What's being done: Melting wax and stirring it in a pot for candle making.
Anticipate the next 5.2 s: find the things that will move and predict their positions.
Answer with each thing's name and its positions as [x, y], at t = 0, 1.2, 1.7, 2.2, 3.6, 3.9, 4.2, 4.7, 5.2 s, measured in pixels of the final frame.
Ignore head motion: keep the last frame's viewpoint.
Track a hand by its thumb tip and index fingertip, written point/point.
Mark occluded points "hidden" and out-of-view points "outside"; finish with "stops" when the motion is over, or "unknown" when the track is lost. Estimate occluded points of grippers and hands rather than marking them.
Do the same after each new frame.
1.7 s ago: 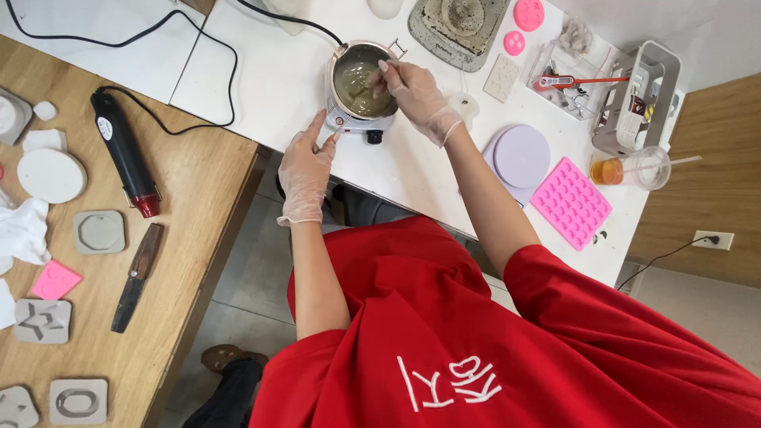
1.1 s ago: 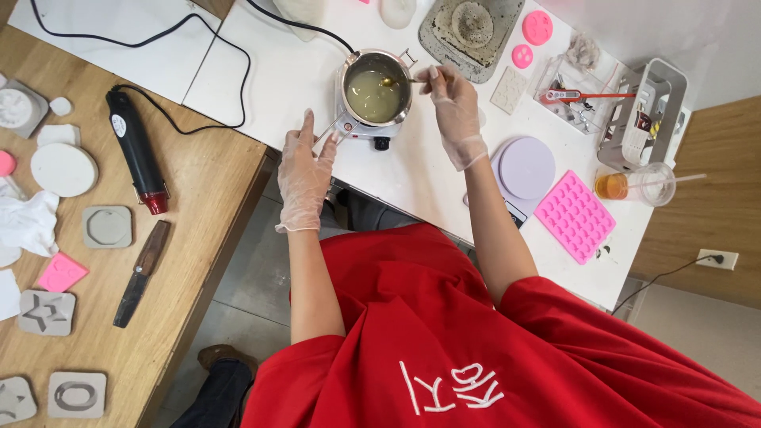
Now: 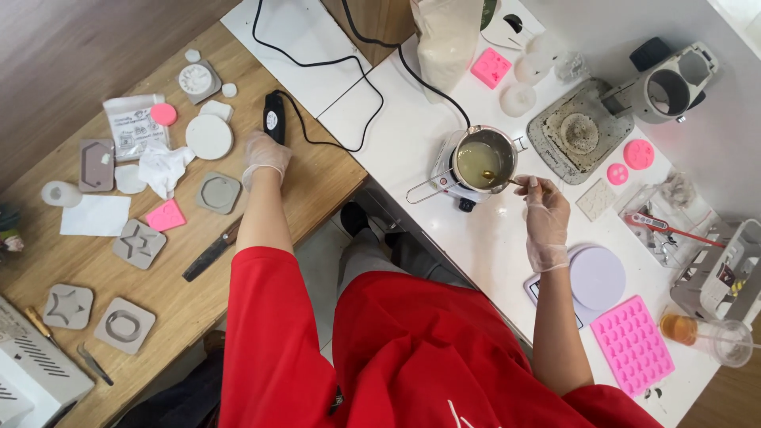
black heat gun with red nozzle: [274, 133] [552, 98] [563, 115] [551, 117] [551, 111] [540, 108] [541, 106] [557, 113] [564, 115]
gold stirring spoon: [509, 181] [520, 175] [522, 174] [524, 172] [519, 175] stops
left hand: [284, 151]/[266, 139] [536, 61]/[530, 75] [555, 85]/[542, 72] [542, 81]/[527, 89] [549, 76]/[510, 96] [539, 80]/[500, 94] [546, 79]/[512, 93] [554, 85]/[537, 88] [565, 74]/[542, 90]

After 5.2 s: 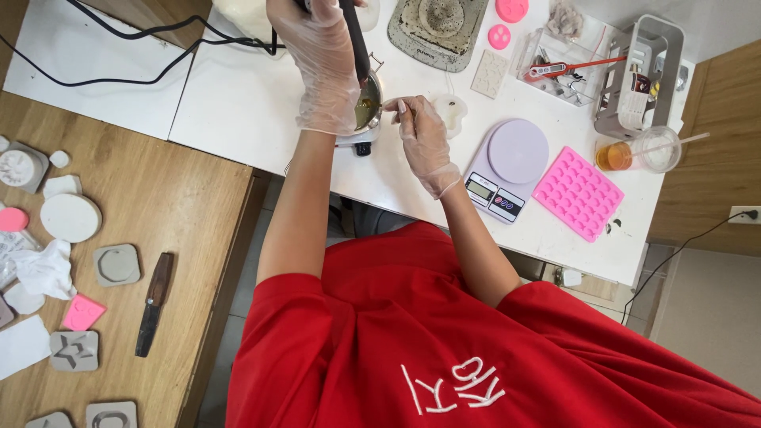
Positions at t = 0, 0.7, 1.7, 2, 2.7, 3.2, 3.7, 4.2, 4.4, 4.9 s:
black heat gun with red nozzle: [353, 30] [340, 8] [362, 28] [363, 24] [357, 22] [350, 23] [339, 31] [341, 30] stops
gold stirring spoon: [383, 105] [384, 87] [389, 79] [389, 78] [390, 79] [406, 94] [412, 94] stops
left hand: outside/[330, 1] outside/[351, 2] outside/[323, 11] outside/[321, 20] outside/[320, 8] outside/[316, 9] outside/[308, 12] stops
right hand: [401, 106]/[390, 108] [393, 86]/[390, 82] [411, 71]/[402, 77] [412, 72]/[402, 76] [414, 74]/[404, 79] [435, 81]/[423, 88] [460, 84]/[435, 92] stops

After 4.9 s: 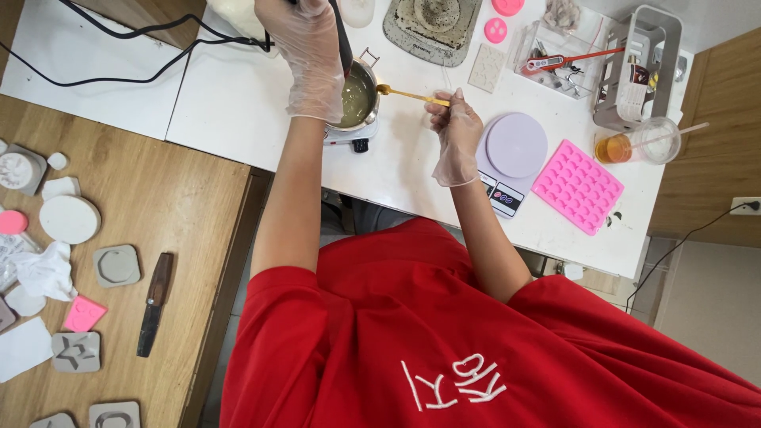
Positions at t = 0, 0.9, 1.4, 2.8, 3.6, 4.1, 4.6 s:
gold stirring spoon: [413, 95] [411, 97] [411, 97] [362, 94] [368, 99] [370, 83] [371, 83]
left hand: outside/[301, 17] outside/[306, 21] outside/[302, 19] outside/[295, 19] outside/[294, 17] outside/[292, 16] [254, 59]/[252, 87]
right hand: [460, 90]/[436, 96] [459, 90]/[435, 96] [458, 89]/[435, 96] [379, 79]/[368, 89] [386, 76]/[373, 92] [387, 74]/[374, 81] [388, 71]/[375, 79]

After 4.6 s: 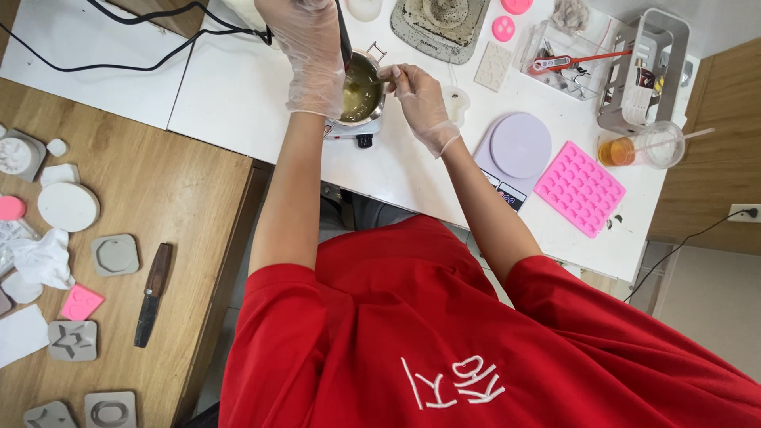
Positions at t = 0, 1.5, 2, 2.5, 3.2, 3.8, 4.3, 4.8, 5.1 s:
black heat gun with red nozzle: [341, 24] [350, 31] [346, 28] [300, 27] [157, 229] [152, 205] [147, 196] [138, 193] [138, 193]
gold stirring spoon: [377, 81] [377, 93] [385, 84] [386, 85] [381, 103] [384, 95] [384, 97] [353, 96] [368, 103]
left hand: [259, 55]/[257, 83] outside/[311, 3] outside/[314, 12] outside/[265, 14] [182, 176]/[159, 187] [182, 159]/[141, 163] [174, 162]/[129, 172] [260, 197]/[240, 186] [272, 186]/[255, 168]
right hand: [394, 70]/[380, 77] [393, 76]/[385, 90] [403, 71]/[389, 80] [408, 72]/[396, 81] [410, 89]/[396, 95] [414, 79]/[401, 87] [404, 85]/[396, 91] [368, 87]/[358, 92] [384, 93]/[374, 95]

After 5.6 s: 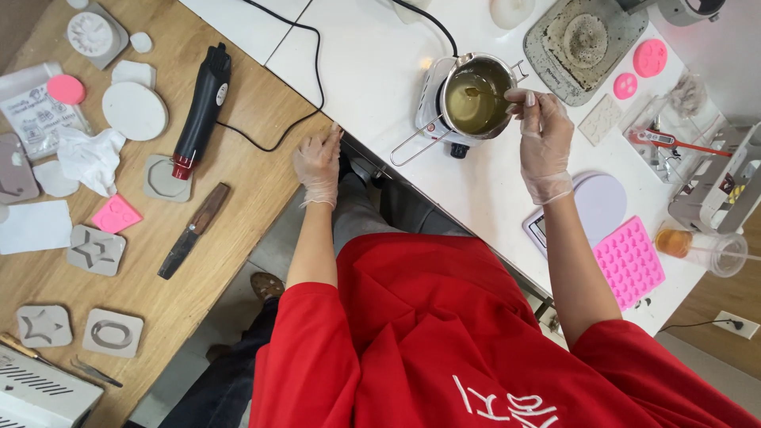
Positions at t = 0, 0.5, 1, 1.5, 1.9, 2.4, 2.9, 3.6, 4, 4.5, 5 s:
gold stirring spoon: [496, 96] [503, 88] [512, 95] [506, 92] [495, 100] [489, 101] [489, 102] [489, 88] [497, 96] [517, 41] [517, 41]
left hand: [337, 137]/[338, 122] [355, 107]/[348, 108] [486, 84]/[488, 82] [404, 45]/[396, 40] [338, 141]/[329, 130] [337, 128]/[330, 114] [336, 135]/[342, 122] [450, 71]/[443, 63] [483, 89]/[477, 82] [341, 81]/[353, 92] [391, 121]/[419, 127]
right hand: [527, 95]/[512, 96] [540, 90]/[521, 91] [539, 94]/[523, 92] [541, 93]/[523, 91] [531, 100]/[514, 100] [526, 100]/[510, 101] [520, 99]/[506, 99] [519, 82]/[512, 77] [522, 92]/[515, 82] [494, 151]/[472, 148] [471, 162]/[459, 149]

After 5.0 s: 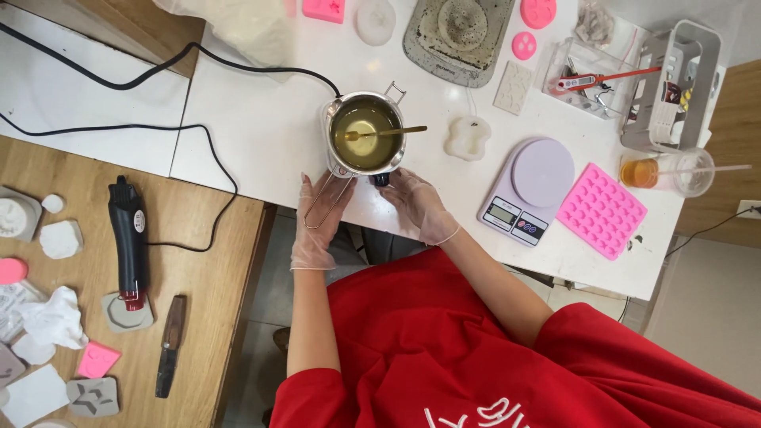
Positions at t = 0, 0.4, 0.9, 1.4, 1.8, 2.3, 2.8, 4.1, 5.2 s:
steel melting pot with wire handle: [365, 133] [361, 104] [361, 69] [348, 70] stops
small white electric hot plate: [359, 160] [358, 136] [359, 100] [349, 97] stops
left hand: [302, 177]/[336, 167] [299, 149]/[337, 143] [303, 120]/[340, 112] [265, 184]/[296, 172] [240, 233]/[264, 211] [237, 244]/[257, 218] [235, 227]/[255, 208] [221, 160]/[192, 138] [314, 142]/[284, 121]
right hand: [402, 178]/[389, 166] [400, 151]/[384, 144] [414, 109]/[403, 106] [402, 125]/[408, 98] [328, 174]/[332, 141] [357, 183]/[370, 155] [286, 150]/[293, 114] [303, 156]/[291, 126] [364, 187]/[361, 156]

